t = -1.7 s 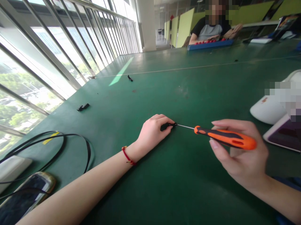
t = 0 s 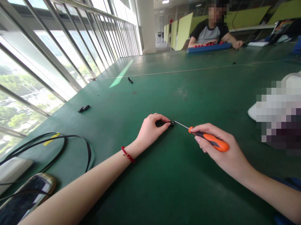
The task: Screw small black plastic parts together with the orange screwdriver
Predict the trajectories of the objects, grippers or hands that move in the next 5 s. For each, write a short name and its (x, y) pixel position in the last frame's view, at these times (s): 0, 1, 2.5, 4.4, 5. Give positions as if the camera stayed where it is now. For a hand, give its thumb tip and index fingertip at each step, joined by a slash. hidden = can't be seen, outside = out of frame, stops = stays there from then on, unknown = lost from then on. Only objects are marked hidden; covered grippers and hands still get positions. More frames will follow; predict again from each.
orange and black screwdriver: (203, 135) (199, 136) (195, 136) hidden hidden
small black plastic part: (166, 124) (168, 128) (179, 140) (172, 138) (172, 138)
left hand: (169, 123)/(169, 123) (169, 129)/(171, 129) (178, 142)/(180, 141) (174, 139)/(175, 139) (174, 139)/(175, 139)
right hand: (196, 137)/(192, 135) (191, 142)/(188, 139) (186, 143)/(183, 138) unknown

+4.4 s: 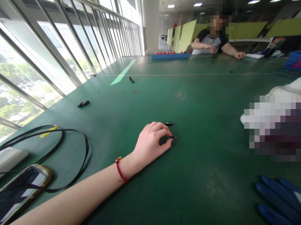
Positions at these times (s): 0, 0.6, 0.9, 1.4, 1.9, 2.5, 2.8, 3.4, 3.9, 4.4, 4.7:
orange and black screwdriver: hidden hidden hidden (194, 162) (179, 158) (178, 158) (179, 158) (179, 159) (198, 141) (214, 137) (212, 137)
small black plastic part: (169, 137) (169, 138) (166, 133) (159, 125) (100, 116) (100, 115) (100, 115) (101, 115) (154, 116) (173, 120) (171, 119)
small black plastic part: (168, 123) (168, 123) (168, 123) (161, 120) (101, 114) (100, 113) (100, 113) hidden hidden hidden hidden
left hand: (170, 139)/(171, 139) (170, 139)/(171, 139) (167, 134)/(167, 134) (159, 126)/(160, 126) (104, 117)/(100, 117) (101, 115)/(96, 115) (99, 116)/(95, 115) (101, 116)/(96, 115) (157, 118)/(155, 116) (176, 122)/(178, 120) (173, 121)/(177, 120)

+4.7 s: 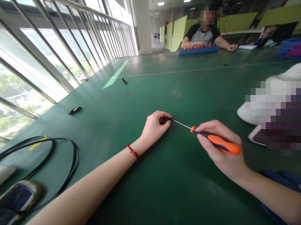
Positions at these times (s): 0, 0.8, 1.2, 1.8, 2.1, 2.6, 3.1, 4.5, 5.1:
orange and black screwdriver: (208, 136) (205, 135) (201, 134) (202, 132) (201, 133) (201, 131) (201, 130) (201, 128) (201, 132)
right hand: (198, 135)/(198, 134) (197, 135)/(195, 134) (193, 137)/(191, 134) (199, 131)/(193, 127) (195, 134)/(195, 126) (195, 133)/(198, 126) (196, 135)/(203, 120) (197, 135)/(203, 120) (196, 135)/(198, 125)

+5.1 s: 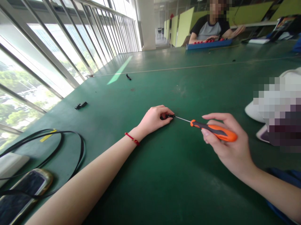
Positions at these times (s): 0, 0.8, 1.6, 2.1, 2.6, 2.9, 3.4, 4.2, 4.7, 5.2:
right hand: (201, 130)/(203, 121) (202, 131)/(208, 119) (201, 129)/(200, 128) (205, 128)/(214, 115) (199, 130)/(199, 124) (199, 130)/(200, 124) (203, 129)/(210, 115) (200, 131)/(202, 122) (202, 131)/(208, 117) (197, 132)/(199, 122)

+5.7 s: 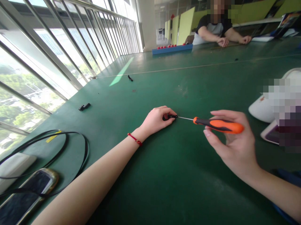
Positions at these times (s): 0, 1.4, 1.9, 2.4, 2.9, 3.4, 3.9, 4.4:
orange and black screwdriver: (211, 123) (209, 132) (209, 126) (211, 127) (208, 130) (210, 131) (207, 135) (207, 133)
right hand: (203, 131)/(212, 117) (199, 133)/(201, 123) (203, 130)/(207, 118) (203, 127)/(209, 118) (202, 130)/(205, 122) (201, 131)/(210, 118) (203, 136)/(203, 135) (202, 135)/(200, 133)

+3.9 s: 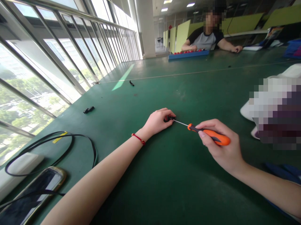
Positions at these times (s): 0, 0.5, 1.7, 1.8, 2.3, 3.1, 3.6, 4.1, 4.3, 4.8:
right hand: (199, 132)/(198, 131) (197, 132)/(196, 130) (198, 133)/(203, 119) (194, 134)/(198, 121) (193, 134)/(196, 124) (196, 135)/(201, 120) (193, 136)/(193, 125) (194, 136)/(195, 126) (194, 136)/(196, 121) (194, 135)/(196, 125)

